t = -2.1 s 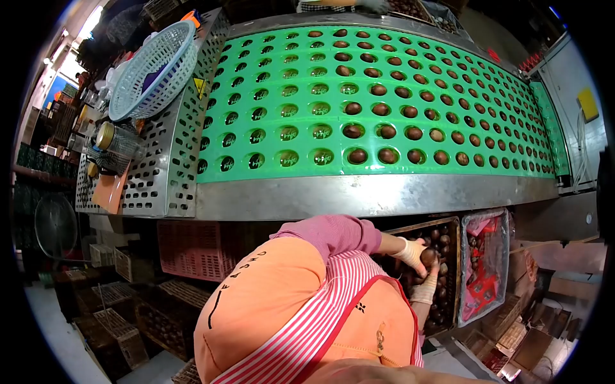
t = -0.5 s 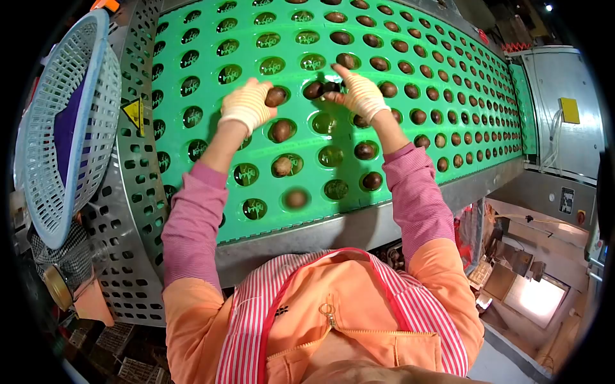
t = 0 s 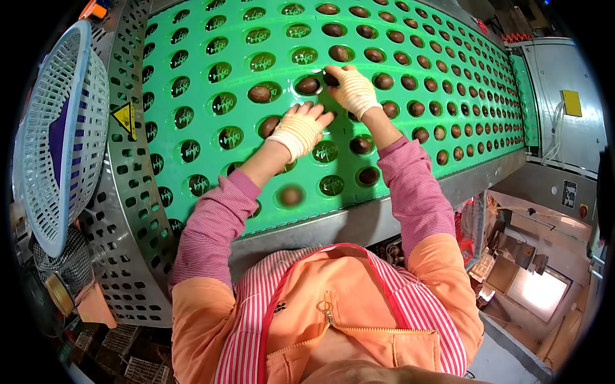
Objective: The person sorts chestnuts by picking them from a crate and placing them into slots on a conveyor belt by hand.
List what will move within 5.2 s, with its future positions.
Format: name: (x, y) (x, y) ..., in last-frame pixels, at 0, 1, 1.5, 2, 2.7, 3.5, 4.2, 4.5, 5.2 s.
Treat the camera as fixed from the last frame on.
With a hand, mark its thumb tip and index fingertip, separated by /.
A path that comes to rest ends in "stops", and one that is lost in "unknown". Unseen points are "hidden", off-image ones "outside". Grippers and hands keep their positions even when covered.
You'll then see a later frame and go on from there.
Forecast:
handful of dark brown chestnuts: hidden hidden hidden hidden hidden hidden (252, 215) (224, 188) (224, 142)
handful of dark brown chestnuts: hidden hidden hidden hidden hidden hidden (423, 255) (340, 193) (222, 100)
left hand: (318, 133)/(329, 115) (284, 170)/(278, 158) (261, 110)/(265, 88) (416, 277)/(418, 262) (396, 264)/(410, 252) (394, 265)/(403, 251) (267, 222)/(253, 200) (229, 195)/(224, 179) (242, 156)/(233, 135)
right hand: (329, 88)/(327, 68) (376, 193)/(383, 178) (436, 257)/(442, 253) (403, 263)/(415, 253) (399, 269)/(415, 252) (392, 279)/(399, 266) (417, 251)/(418, 232) (343, 196)/(344, 182) (223, 114)/(228, 89)

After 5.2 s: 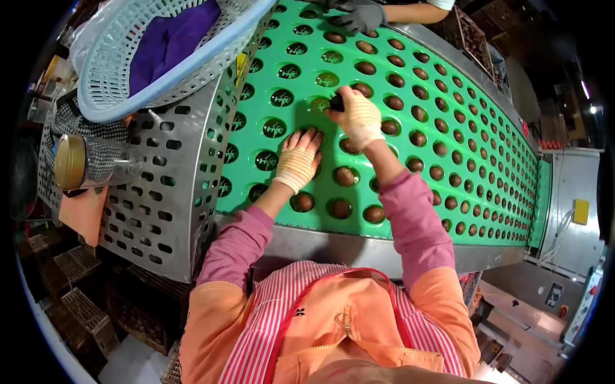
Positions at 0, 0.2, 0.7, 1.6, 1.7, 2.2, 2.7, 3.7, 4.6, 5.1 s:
handful of dark brown chestnuts: (337, 102) (313, 102) (273, 98) hidden hidden hidden hidden hidden hidden hidden
handful of dark brown chestnuts: hidden hidden hidden hidden hidden (401, 314) (398, 311) (405, 312) (414, 194) (442, 200)
left hand: (318, 155)/(322, 134) (317, 155)/(320, 134) (319, 154)/(316, 135) (401, 314)/(422, 305) (391, 317)/(413, 307) (383, 315)/(405, 304) (380, 327)/(401, 305) (403, 328)/(413, 308) (421, 200)/(418, 186) (436, 194)/(450, 184)
right hand: (329, 113)/(341, 96) (314, 108)/(316, 84) (295, 118)/(292, 97) (397, 328)/(408, 326) (392, 336)/(405, 336) (404, 319)/(409, 314) (405, 315)/(407, 310) (417, 320)/(411, 310) (445, 200)/(444, 189) (452, 211)/(460, 206)

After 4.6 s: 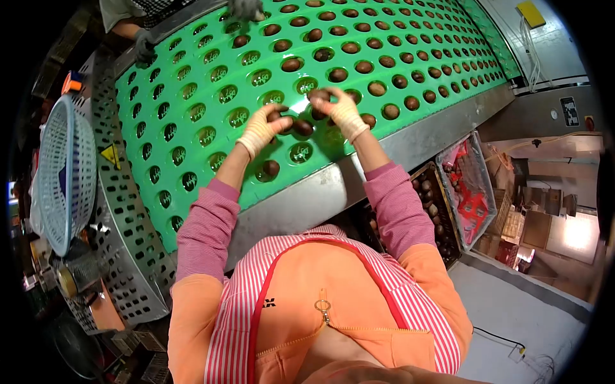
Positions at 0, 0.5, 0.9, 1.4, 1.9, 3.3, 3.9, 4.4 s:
handful of dark brown chestnuts: (301, 119) (349, 99) (349, 99) (349, 99) (349, 99) hidden hidden hidden
handful of dark brown chestnuts: hidden hidden hidden hidden hidden (423, 216) (418, 219) (416, 226)
left hand: (290, 121)/(286, 112) (316, 101)/(321, 80) (323, 77)/(325, 62) (355, 71)/(356, 60) (344, 84)/(350, 69) (417, 209)/(430, 184) (408, 222)/(428, 196) (412, 239)/(423, 208)
right hand: (312, 100)/(316, 91) (357, 100)/(364, 89) (369, 152)/(380, 136) (372, 149)/(384, 137) (370, 150)/(383, 138) (430, 225)/(438, 227) (438, 218)/(428, 213) (428, 219)/(419, 212)

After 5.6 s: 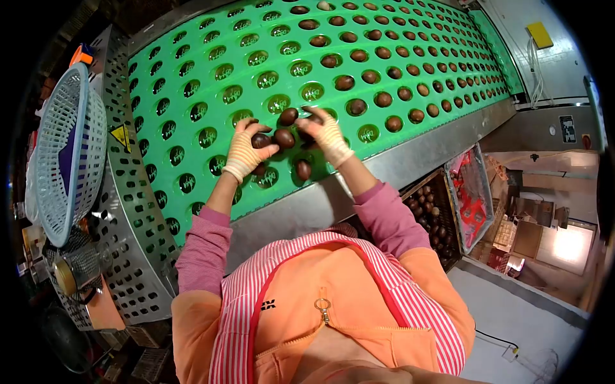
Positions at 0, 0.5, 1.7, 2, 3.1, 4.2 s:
handful of dark brown chestnuts: (283, 136) (285, 87) hidden hidden hidden hidden
left hand: (277, 152)/(268, 126) (286, 80)/(275, 66) (262, 136)/(262, 129) (236, 192)/(219, 184) (277, 71)/(262, 62) (404, 250)/(420, 231)
right hand: (298, 122)/(300, 112) (302, 93)/(300, 76) (401, 173)/(408, 166) (415, 213)/(422, 208) (384, 166)/(390, 158) (405, 247)/(420, 228)

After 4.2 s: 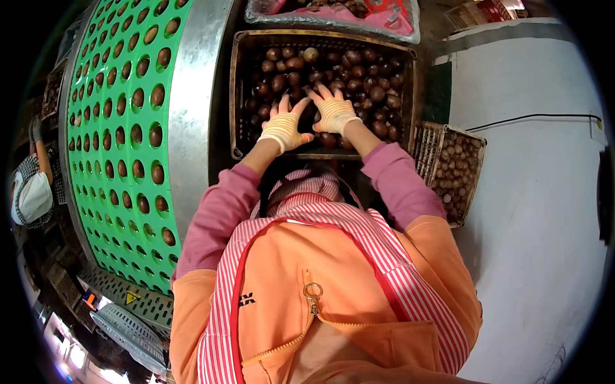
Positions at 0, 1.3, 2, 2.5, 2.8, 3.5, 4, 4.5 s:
handful of dark brown chestnuts: hidden (282, 113) (147, 263) (122, 243) hidden hidden hidden hidden
left hand: (309, 140)/(305, 100) (281, 118)/(278, 94) (144, 272)/(144, 261) (126, 252)/(119, 255) (126, 255)/(123, 253) (164, 256)/(155, 254) (196, 186)/(177, 170) (327, 152)/(319, 113)
right hand: (317, 129)/(311, 92) (279, 100)/(275, 93) (140, 269)/(136, 255) (122, 233)/(111, 233) (144, 237)/(139, 246) (167, 232)/(153, 232) (319, 134)/(324, 110) (365, 150)/(362, 109)

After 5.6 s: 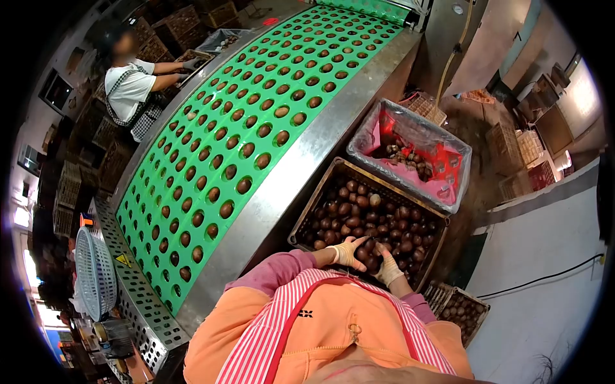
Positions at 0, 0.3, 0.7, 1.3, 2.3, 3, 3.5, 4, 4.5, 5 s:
handful of dark brown chestnuts: (368, 253) (364, 251) (356, 236) (200, 244) (140, 247) hidden hidden hidden hidden hidden
left hand: (362, 273)/(367, 236) (361, 267)/(365, 231) (357, 247)/(359, 218) (179, 261)/(180, 250) (171, 261)/(163, 258) (171, 278)/(160, 271) (165, 276)/(159, 271) (164, 264)/(162, 261) (187, 274)/(185, 267) (200, 252)/(198, 243)
right hand: (376, 244)/(371, 243) (367, 238)/(363, 239) (359, 222)/(355, 223) (201, 226)/(199, 225) (134, 245)/(140, 241) (147, 230)/(140, 225) (154, 206)/(150, 199) (245, 211)/(245, 200) (333, 234)/(340, 222) (401, 266)/(410, 258)

